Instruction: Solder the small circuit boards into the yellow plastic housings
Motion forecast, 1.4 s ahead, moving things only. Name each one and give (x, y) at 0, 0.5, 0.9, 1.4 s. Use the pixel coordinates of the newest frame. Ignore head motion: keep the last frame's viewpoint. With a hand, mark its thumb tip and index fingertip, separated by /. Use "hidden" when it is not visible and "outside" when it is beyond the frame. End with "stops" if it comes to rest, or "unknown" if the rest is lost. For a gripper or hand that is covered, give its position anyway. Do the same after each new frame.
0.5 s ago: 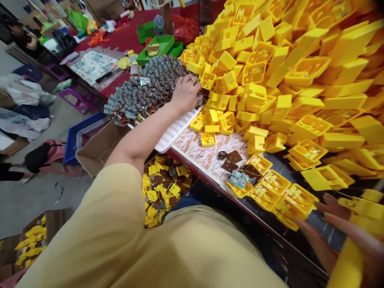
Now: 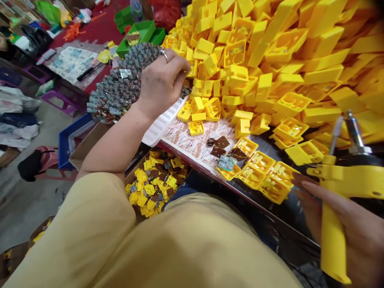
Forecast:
yellow soldering gun: hidden hidden (346, 166) (370, 186)
small green circuit board with ribbon cable: hidden hidden (244, 153) (295, 185)
left hand: (184, 74)/(186, 77) (184, 94)/(176, 96) (269, 145)/(255, 143) (323, 177)/(315, 174)

